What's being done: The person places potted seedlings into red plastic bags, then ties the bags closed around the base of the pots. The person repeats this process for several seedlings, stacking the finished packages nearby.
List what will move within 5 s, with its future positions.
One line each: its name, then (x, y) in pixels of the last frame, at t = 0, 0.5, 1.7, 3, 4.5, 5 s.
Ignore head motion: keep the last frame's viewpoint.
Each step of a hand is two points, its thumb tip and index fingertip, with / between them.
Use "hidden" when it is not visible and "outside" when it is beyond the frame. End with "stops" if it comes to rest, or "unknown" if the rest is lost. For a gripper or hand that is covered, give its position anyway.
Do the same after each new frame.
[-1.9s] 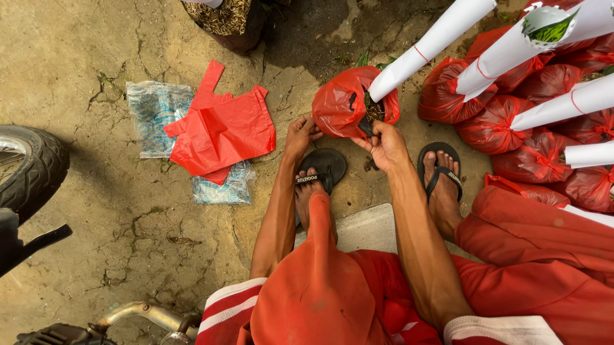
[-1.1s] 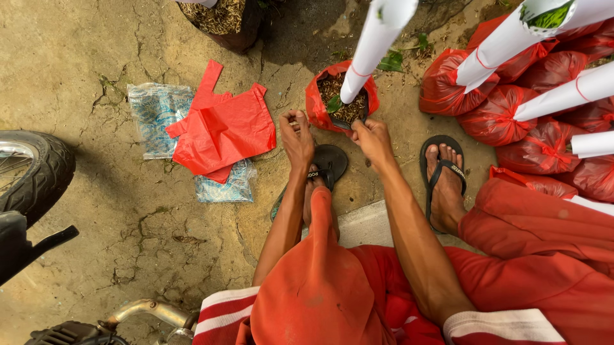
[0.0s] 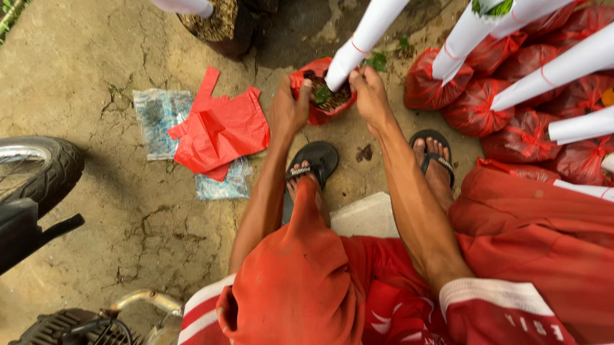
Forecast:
potted seedling wrapped in white paper: (339, 74) (336, 64) (335, 78) (347, 83) (352, 88) (341, 82)
red plastic bag: (323, 94) (335, 83) (325, 91) (332, 88) (333, 88) (337, 89)
left hand: (309, 83)/(299, 84) (328, 88)/(312, 83) (325, 115)/(327, 107) (338, 110)/(330, 95) (337, 115)/(332, 112) (337, 112)/(327, 117)
right hand: (353, 75)/(352, 84) (345, 74)/(354, 67) (354, 117)/(344, 111) (344, 119)/(336, 116) (346, 108)/(345, 115) (346, 109)/(344, 101)

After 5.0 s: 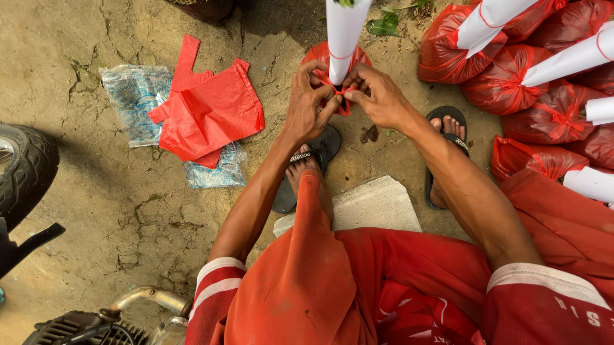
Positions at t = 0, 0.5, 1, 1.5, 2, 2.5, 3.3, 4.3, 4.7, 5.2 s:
potted seedling wrapped in white paper: (340, 63) (354, 70) (341, 65) (339, 69) (335, 66) (335, 64) (337, 63) (335, 58) stops
left hand: (336, 102)/(325, 107) (336, 107)/(326, 110) (329, 92)/(322, 107) (326, 93)/(321, 105) (337, 97)/(328, 88) (332, 93)/(317, 87) (333, 95)/(319, 85) (336, 96)/(327, 90) (332, 94)/(325, 94) (301, 88)/(293, 76)
right hand: (346, 97)/(344, 88) (369, 83)/(359, 77) (364, 82)/(359, 69) (361, 83)/(365, 79) (347, 96)/(349, 90) (348, 105)/(343, 98) (342, 89)/(339, 85) (341, 81)/(341, 85) (345, 77)/(354, 72) (323, 114)/(360, 44)

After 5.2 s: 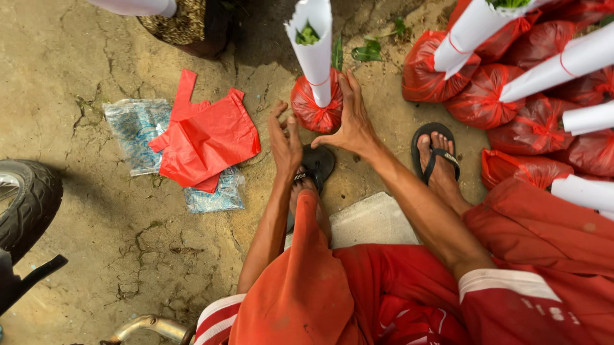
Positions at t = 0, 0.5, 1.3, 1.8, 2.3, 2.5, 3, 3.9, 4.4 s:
potted seedling wrapped in white paper: (320, 88) (363, 22) outside stops
red plastic bag: (319, 103) (344, 44) (404, 1) stops
red plastic bag: (211, 141) (203, 143) (219, 142) (176, 177) (238, 131) (271, 114) (301, 122) (279, 123) (271, 129)
red plastic bag: hidden hidden (171, 141) (171, 141) (171, 141) (195, 138) (184, 158) stops
left hand: (294, 116)/(286, 104) (256, 129)/(246, 122) (204, 169)/(180, 156) (50, 263)/(47, 224) (198, 160)/(197, 146) (262, 141)/(245, 128) (278, 133)/(273, 127) (247, 146)/(223, 128) (236, 133)/(235, 121)
right hand: (316, 138)/(346, 76) (335, 65)/(379, 21) (253, 139)/(252, 127) (246, 146)/(243, 149) (269, 118)/(264, 116) (302, 108)/(295, 102) (293, 116)/(297, 114) (291, 124)/(283, 122) (306, 128)/(313, 130)

